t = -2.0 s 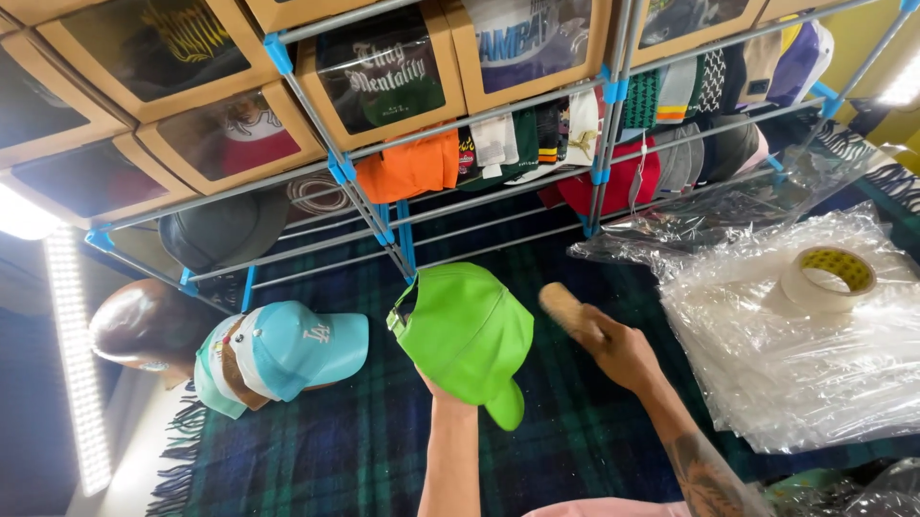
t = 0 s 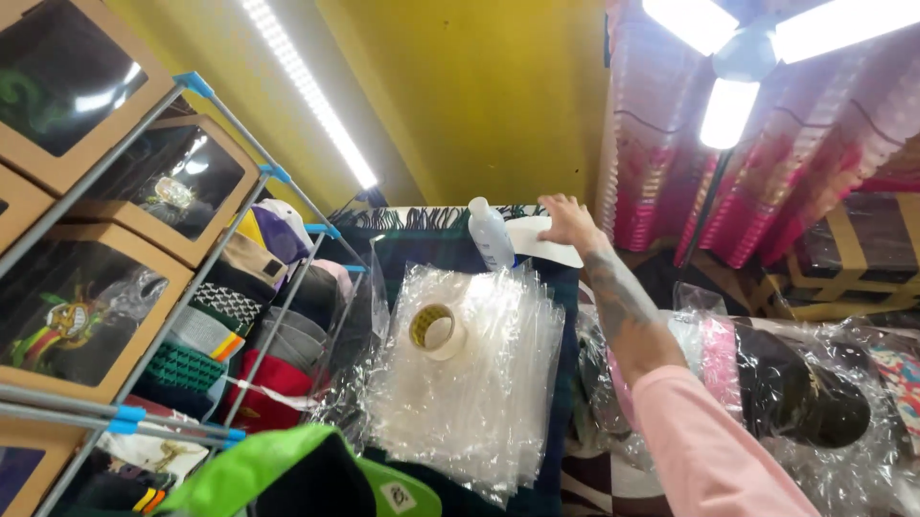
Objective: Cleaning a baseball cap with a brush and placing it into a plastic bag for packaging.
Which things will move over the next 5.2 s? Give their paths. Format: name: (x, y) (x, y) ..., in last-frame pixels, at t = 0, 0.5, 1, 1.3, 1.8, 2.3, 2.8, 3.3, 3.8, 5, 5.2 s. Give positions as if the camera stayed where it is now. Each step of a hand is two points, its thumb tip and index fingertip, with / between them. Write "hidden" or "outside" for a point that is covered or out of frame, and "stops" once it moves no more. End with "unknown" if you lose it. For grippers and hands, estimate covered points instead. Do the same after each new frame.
white curved cap insert: (540, 240) (542, 233) (482, 201) outside outside outside outside outside outside outside outside
right hand: (535, 241)/(536, 204) (531, 251)/(526, 237) (512, 238)/(518, 223) outside outside outside outside outside outside outside outside

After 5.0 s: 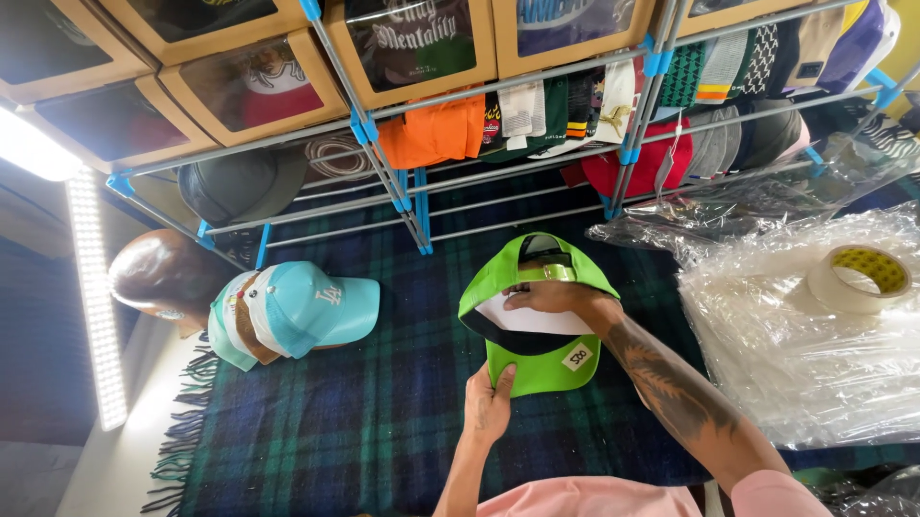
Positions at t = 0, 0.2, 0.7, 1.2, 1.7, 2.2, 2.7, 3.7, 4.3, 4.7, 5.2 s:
lime green baseball cap: (535, 312) (541, 311) (532, 307) (556, 315) (548, 315) (540, 311) (524, 297) (513, 303) (511, 309) (518, 298) (537, 301)
white curved cap insert: (529, 314) (534, 315) (516, 303) (541, 309) (533, 323) (531, 325) (514, 308) (476, 310) (529, 311) (544, 297) (539, 300)
left hand: (510, 364)/(508, 384) (508, 366)/(508, 383) (505, 363)/(507, 375) (517, 369)/(521, 377) (508, 364)/(512, 376) (513, 365)/(519, 373) (500, 356)/(507, 359) (545, 291)/(553, 289) (553, 269)/(539, 265) (542, 301)/(531, 303) (492, 288)/(520, 239)
right hand: (504, 304)/(502, 296) (526, 301)/(519, 290) (511, 297)/(507, 283) (538, 298)/(538, 292) (537, 319)/(532, 311) (486, 304)/(490, 306) (526, 323)/(535, 311) (548, 364)/(550, 367) (555, 365)/(551, 363) (561, 357)/(561, 364) (558, 358)/(556, 350)

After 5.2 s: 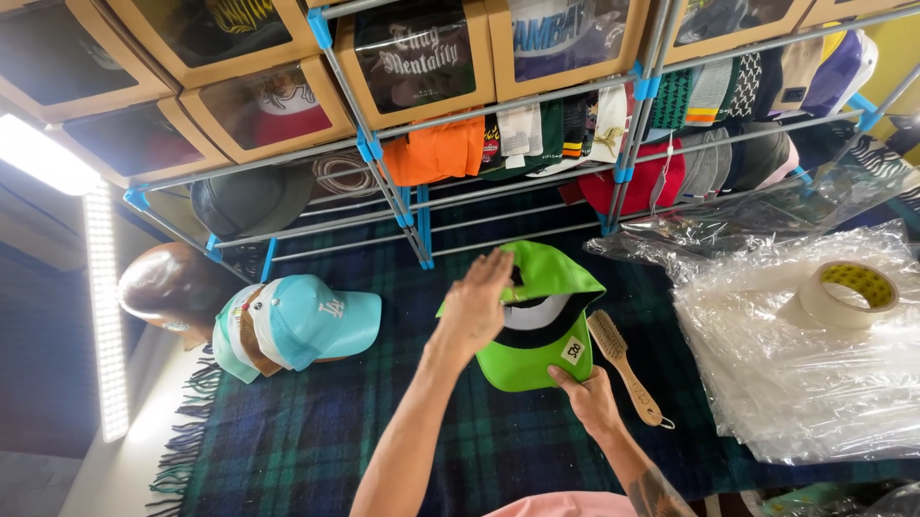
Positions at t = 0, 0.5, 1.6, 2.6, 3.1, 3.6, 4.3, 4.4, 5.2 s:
lime green baseball cap: (529, 313) (512, 307) (506, 353) (521, 328) (537, 348) (493, 335) (480, 345) (477, 351) (469, 326)
left hand: (484, 300)/(512, 253) (554, 324)/(526, 278) (465, 329)/(500, 318) (483, 355)/(482, 340) (530, 410)/(535, 366) (465, 371)/(461, 353) (448, 383)/(446, 365) (447, 389)/(445, 368) (503, 355)/(476, 311)
right hand: (550, 370)/(548, 362) (547, 368)/(561, 391) (568, 326)/(556, 284) (588, 304)/(574, 305) (551, 274)/(550, 292) (563, 328)/(558, 317) (546, 332)/(536, 314) (546, 333)/(534, 316) (546, 336)/(536, 346)

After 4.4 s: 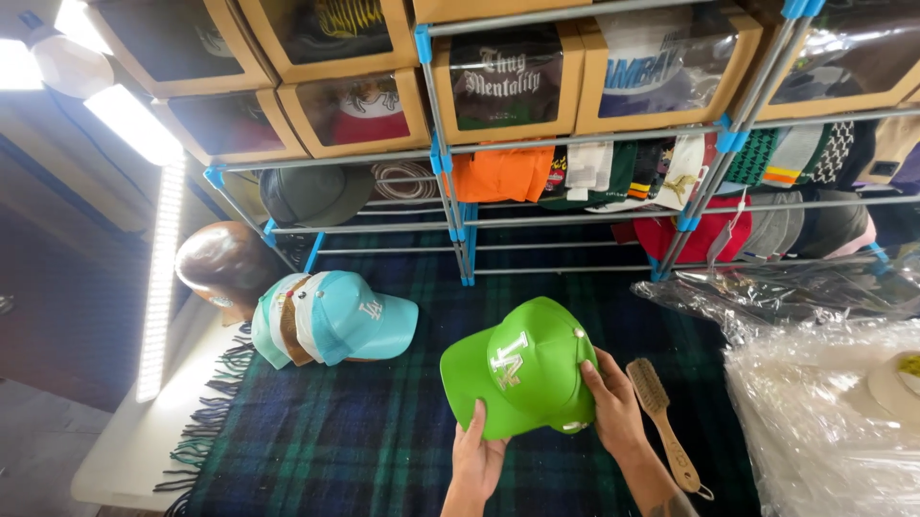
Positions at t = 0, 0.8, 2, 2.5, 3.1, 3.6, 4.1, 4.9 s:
lime green baseball cap: (520, 371) (517, 344) (540, 313) (563, 271) (611, 229) (648, 238) (670, 231) (670, 231)
clear plastic bag: (776, 290) (776, 290) (776, 290) (776, 290) (776, 290) (776, 290) (776, 290) (610, 355)
left hand: (479, 403)/(477, 383) (549, 379)/(524, 331) (499, 334)/(490, 329) (525, 285)/(514, 284) (579, 227)/(578, 226) (631, 235)/(617, 230) (639, 252)/(619, 264) (471, 411)/(513, 402)
right hand: (587, 365)/(575, 346) (580, 368)/(569, 377) (655, 307)/(659, 269) (656, 268)/(673, 265) (712, 235)/(704, 229) (727, 225)/(727, 215) (751, 233)/(769, 220) (677, 393)/(685, 385)

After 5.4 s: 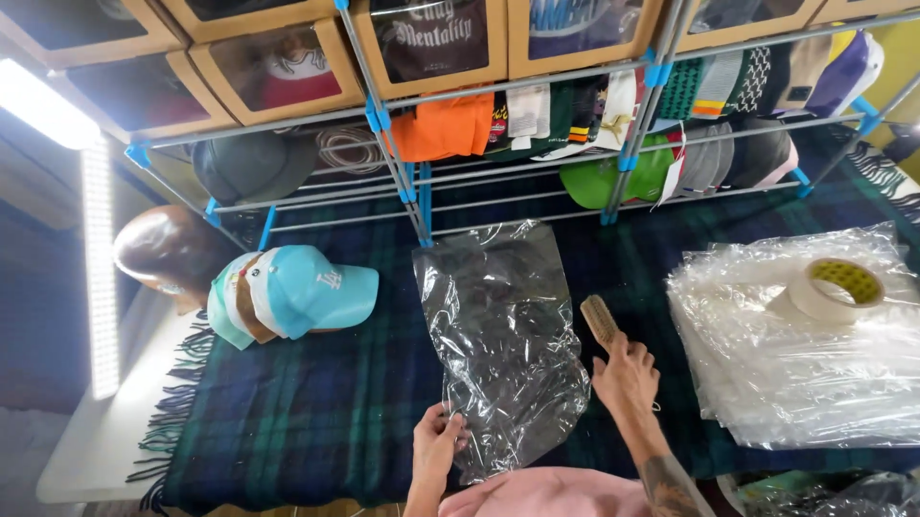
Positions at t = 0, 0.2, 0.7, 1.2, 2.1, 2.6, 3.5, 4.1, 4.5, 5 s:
wooden brush: (609, 342) (620, 340) (644, 354) stops
clear plastic bag: (500, 348) (498, 340) (492, 339) (506, 347) (533, 334) (524, 335) (525, 325) (527, 330) (542, 339) (530, 334)
left hand: (458, 414)/(456, 405) (455, 406)/(447, 395) (538, 312)/(567, 295) (559, 292)/(575, 291) (480, 290)/(450, 276) (444, 292)/(436, 293) (485, 438)/(488, 446) (473, 452)/(475, 460) (451, 435)/(467, 450) (451, 434)/(455, 449)
right hand: (597, 358)/(615, 337) (627, 360)/(632, 357) (563, 388)/(575, 399) (594, 387)/(601, 386) (646, 383)/(642, 401) (623, 400)/(637, 398) (453, 306)/(450, 287) (457, 299)/(457, 280) (529, 403)/(527, 370) (549, 376)/(553, 342)

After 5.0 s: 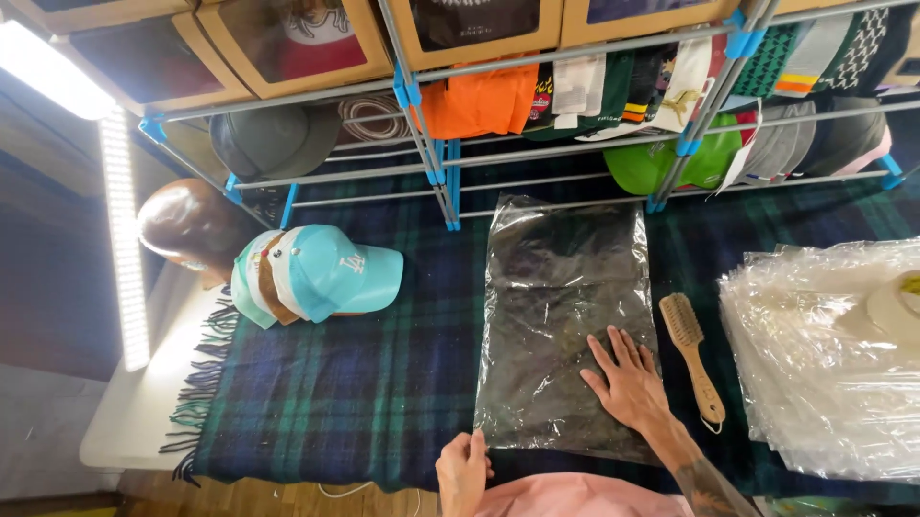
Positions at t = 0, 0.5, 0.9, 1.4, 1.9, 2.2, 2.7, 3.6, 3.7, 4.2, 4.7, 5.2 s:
clear plastic bag: (566, 327) (564, 330) (563, 337) (554, 340) (550, 336) (550, 336) (558, 334) (563, 331) (561, 333) (559, 342) (565, 295) (552, 295)
left hand: (478, 427)/(482, 443) (538, 393)/(518, 356) (536, 330)/(516, 299) (531, 300)/(518, 273) (513, 272)/(507, 246) (536, 292)/(528, 265) (559, 378)/(546, 346) (555, 421)/(540, 378) (546, 440)/(523, 386) (520, 463)/(527, 448) (464, 297)/(477, 297) (483, 317)/(487, 333)
right hand: (583, 371)/(589, 335) (596, 391)/(610, 356) (577, 316)/(591, 289) (544, 302)/(550, 275) (562, 267)/(575, 240) (562, 282)/(576, 254) (561, 371)/(565, 336) (575, 399)/(585, 362) (593, 396)/(607, 360) (584, 316)/(587, 291) (672, 368)/(645, 341) (630, 303)/(625, 316)

